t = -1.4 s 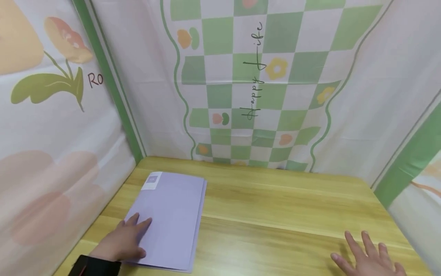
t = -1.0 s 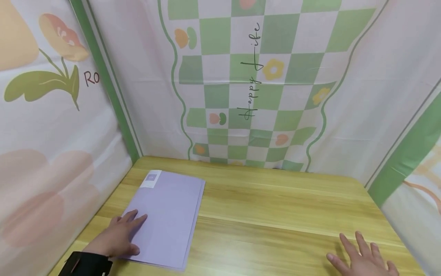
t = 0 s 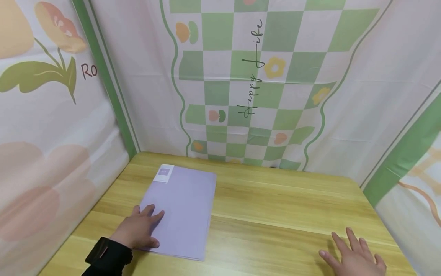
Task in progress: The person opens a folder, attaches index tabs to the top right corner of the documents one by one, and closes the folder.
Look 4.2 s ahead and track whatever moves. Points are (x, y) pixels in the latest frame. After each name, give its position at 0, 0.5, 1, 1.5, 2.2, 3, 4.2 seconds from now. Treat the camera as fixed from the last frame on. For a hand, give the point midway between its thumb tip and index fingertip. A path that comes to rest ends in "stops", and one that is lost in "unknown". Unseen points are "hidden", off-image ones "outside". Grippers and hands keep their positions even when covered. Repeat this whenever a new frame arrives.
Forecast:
purple folder: (179, 211) (192, 211) (203, 213) (208, 213) (214, 215) (220, 218) (222, 216)
left hand: (168, 232) (181, 233) (194, 234) (199, 236) (204, 240) (210, 244) (212, 244)

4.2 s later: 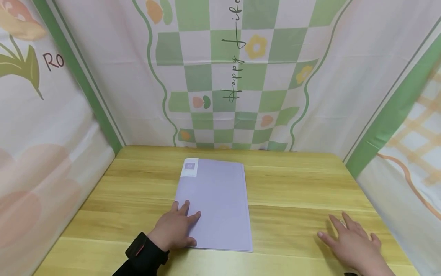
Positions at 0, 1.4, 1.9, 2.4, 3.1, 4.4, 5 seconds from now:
purple folder: (213, 203) (220, 200) (222, 199) stops
left hand: (205, 232) (214, 227) (204, 234) (201, 233) (202, 232) (212, 231) (213, 237)

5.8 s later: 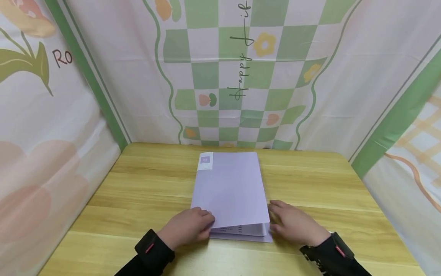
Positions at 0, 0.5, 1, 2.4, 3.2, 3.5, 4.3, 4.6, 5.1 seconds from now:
purple folder: (229, 194) (230, 193) (226, 191) (202, 195) (193, 194) stops
left hand: (215, 230) (216, 229) (212, 219) (185, 185) (153, 206) (167, 218) (211, 217) stops
right hand: (277, 216) (258, 214) stops

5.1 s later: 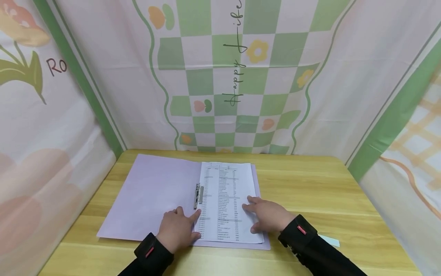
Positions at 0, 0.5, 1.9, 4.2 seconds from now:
left hand: (208, 226) (205, 227) (255, 228) (256, 210)
right hand: (255, 220) (258, 217) (269, 212) (250, 219)

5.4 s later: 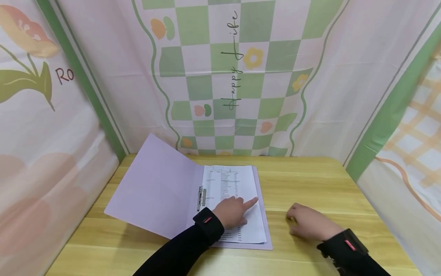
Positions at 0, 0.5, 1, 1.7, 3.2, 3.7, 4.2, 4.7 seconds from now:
light blue index tab pad: hidden (318, 237) (317, 237) (315, 235) (250, 208) (248, 213) (246, 215) (243, 211)
left hand: (259, 214) (254, 219) (253, 218) (252, 216) (254, 204) (252, 205) stops
right hand: (296, 227) (331, 240) (331, 239) (331, 237) (259, 205) stops

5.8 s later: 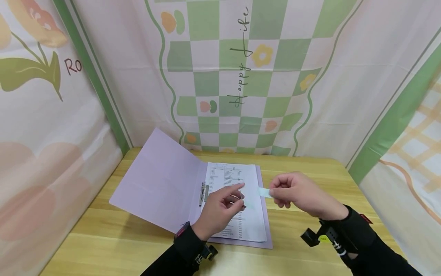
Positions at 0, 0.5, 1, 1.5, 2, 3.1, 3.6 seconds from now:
light blue index tab pad: (242, 205) (276, 227) (304, 255) (323, 248) (331, 243) hidden hidden
light blue index tab: (265, 193) (300, 197) (304, 198) (306, 196) (305, 196) (269, 187) (271, 177)
left hand: (253, 197) (282, 229) (303, 266) (316, 267) (324, 259) (272, 187) (263, 184)
right hand: (280, 196) (314, 199) (318, 201) (320, 199) (319, 198) (283, 190) (269, 181)

